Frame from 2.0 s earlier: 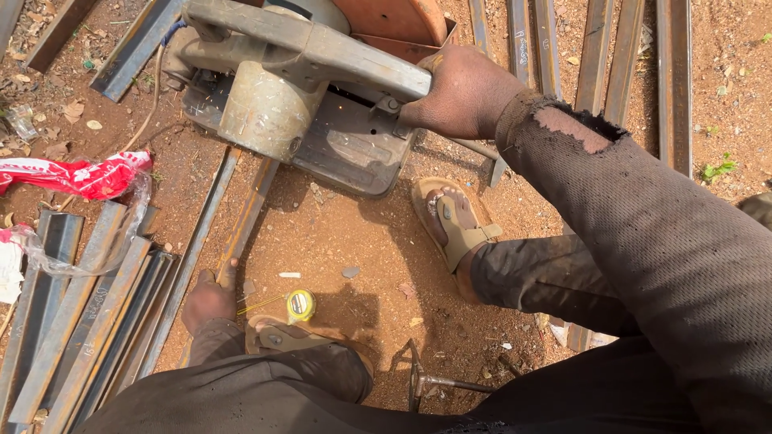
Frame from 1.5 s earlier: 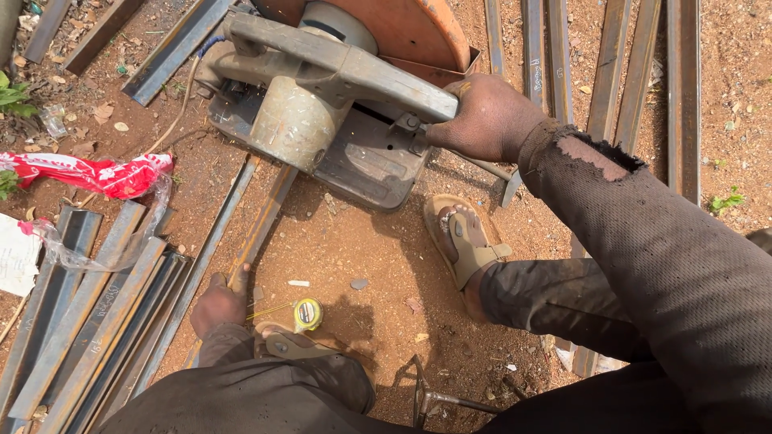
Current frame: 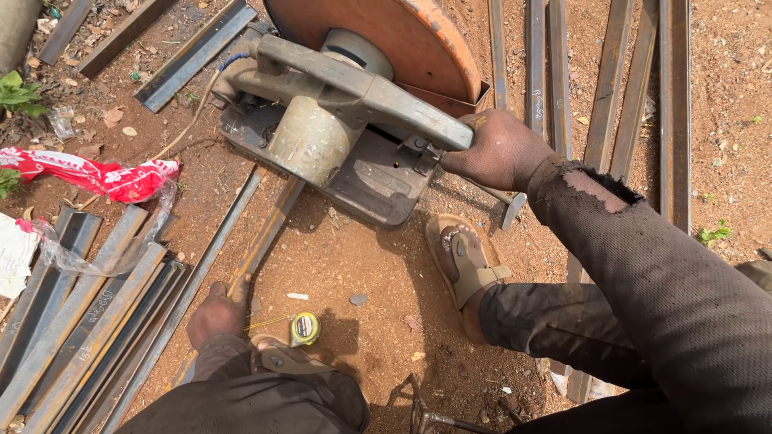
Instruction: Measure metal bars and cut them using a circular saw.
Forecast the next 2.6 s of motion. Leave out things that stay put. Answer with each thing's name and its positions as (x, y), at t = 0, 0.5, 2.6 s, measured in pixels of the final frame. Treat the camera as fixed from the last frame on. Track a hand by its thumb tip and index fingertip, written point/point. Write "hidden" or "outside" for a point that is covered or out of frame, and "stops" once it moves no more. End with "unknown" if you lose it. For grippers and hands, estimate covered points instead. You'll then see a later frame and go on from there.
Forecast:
chop saw with orange blade guard: (346, 96) (346, 98) (328, 62)
long rusty angle iron bar: (258, 250) (258, 249) (293, 245)
left hand: (248, 279)/(226, 297) (248, 279)/(228, 301) (211, 353)/(202, 346)
right hand: (444, 159)/(457, 141) (446, 165)/(456, 143) (493, 6)/(494, 10)

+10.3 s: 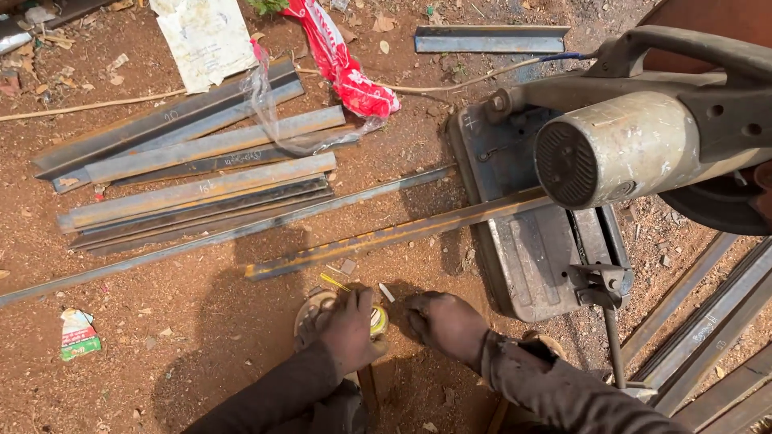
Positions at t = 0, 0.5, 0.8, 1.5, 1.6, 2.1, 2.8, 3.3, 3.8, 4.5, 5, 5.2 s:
yellow tape measure: (375, 321) (370, 328) (384, 329) (376, 278) (376, 281) (343, 256) (321, 256) (324, 257) stops
white chalk stick: (386, 292) (385, 291) (419, 264) (414, 273) (414, 274) hidden hidden hidden hidden (378, 250) (376, 231) (366, 233)
left hand: (383, 351)/(364, 297) (351, 317)/(353, 304) (385, 348)/(380, 303) (372, 298)/(374, 276) (368, 294)/(374, 271) (356, 269)/(352, 231) (334, 253)/(329, 247) (338, 256)/(328, 248) (338, 256)/(323, 244) (323, 254)/(314, 251) stops
right hand: (409, 316)/(406, 313) (383, 295)/(386, 293) (420, 274)/(412, 274) (395, 278)/(391, 284) (394, 276)/(394, 270) (469, 228)/(470, 231) (534, 196)/(528, 210) (532, 192)/(525, 208) (521, 193)/(515, 207) (373, 255)/(374, 247) (373, 238)/(369, 230) (365, 240)/(362, 233)

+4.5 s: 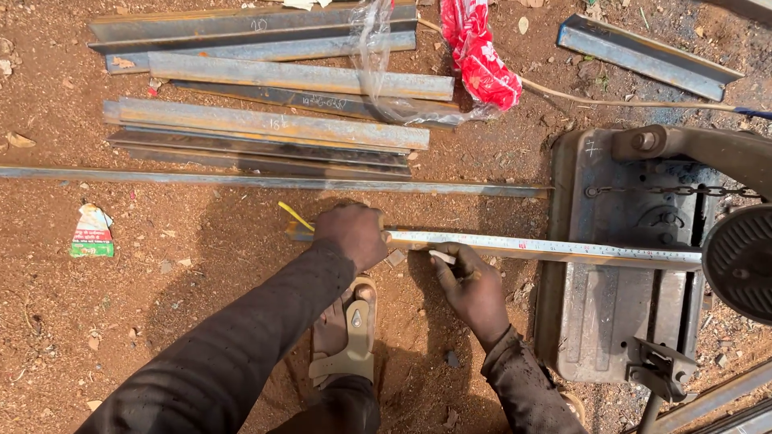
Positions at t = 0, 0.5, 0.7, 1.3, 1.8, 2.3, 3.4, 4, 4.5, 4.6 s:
white chalk stick: (442, 256) (452, 238) (441, 235) (438, 237) (439, 239) (436, 240) stops
right hand: (435, 260)/(439, 250) (448, 245)/(445, 233) (438, 243)/(435, 233) (435, 244)/(433, 234) (435, 247)/(433, 238) (431, 250)/(429, 238) (431, 248)/(426, 238) (433, 245)/(431, 235) (431, 249)/(427, 239) (431, 253)/(425, 241)

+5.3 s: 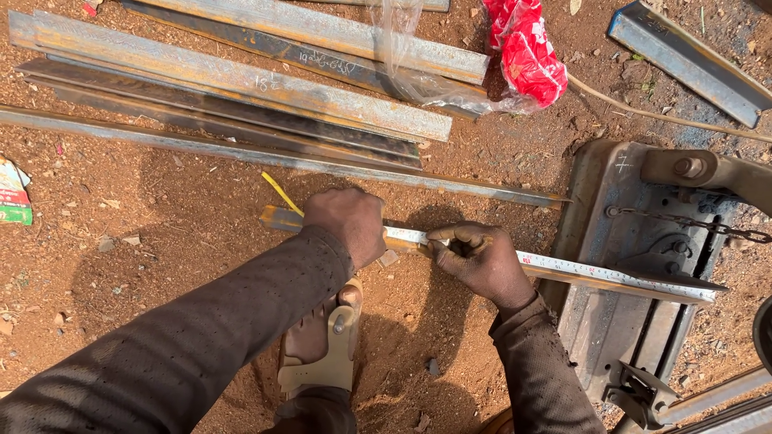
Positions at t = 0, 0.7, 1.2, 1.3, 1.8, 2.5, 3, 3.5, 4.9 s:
chop saw with orange blade guard: (682, 247) (682, 247) (682, 247) (682, 247) (682, 247) (682, 247) (682, 247) (682, 247) outside
long rusty angle iron bar: (516, 265) (516, 265) (490, 229) (487, 233) hidden outside (417, 299) (482, 272) (617, 311)
yellow tape measure: (380, 231) (376, 233) (397, 321) (402, 319) (379, 306) (143, 249) hidden hidden hidden
white chalk stick: (439, 242) (428, 279) stops
left hand: (374, 242)/(367, 230) (374, 246)/(369, 230) (401, 328)/(380, 325) (407, 329)/(383, 325) (389, 336)/(378, 295) (173, 249)/(142, 225) (217, 294)/(179, 245) (368, 239)/(373, 226) (547, 320)/(546, 261)
right hand: (433, 252)/(430, 239) (453, 316)/(450, 288) (464, 251)/(470, 211) (462, 244)/(465, 221) (719, 309)/outside outside (433, 287)/(417, 278) (534, 324)/(526, 304) outside

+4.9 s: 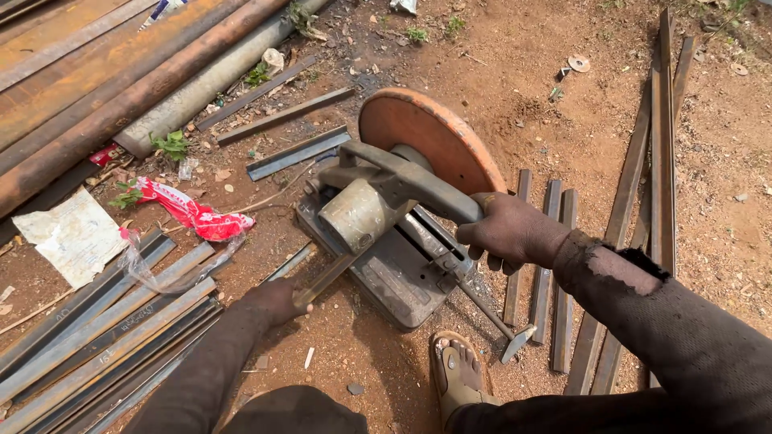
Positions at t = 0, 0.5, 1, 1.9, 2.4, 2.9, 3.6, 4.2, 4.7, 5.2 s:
long rusty angle iron bar: (328, 277) (331, 273) (334, 266) (355, 248) stops
left hand: (307, 314)/(292, 294) (328, 321)/(302, 299) (337, 271)/(317, 289) (336, 266)/(308, 268) (337, 265)/(309, 269) (337, 266)/(311, 273) (339, 261)/(309, 260) (339, 264)/(310, 264) stops
right hand: (459, 235)/(465, 226) (452, 233)/(464, 226) (465, 243)/(486, 242) (475, 266)/(479, 257) (475, 270)/(479, 257) (469, 273)/(474, 265) (478, 273)/(479, 264) (475, 276)/(480, 272) stops

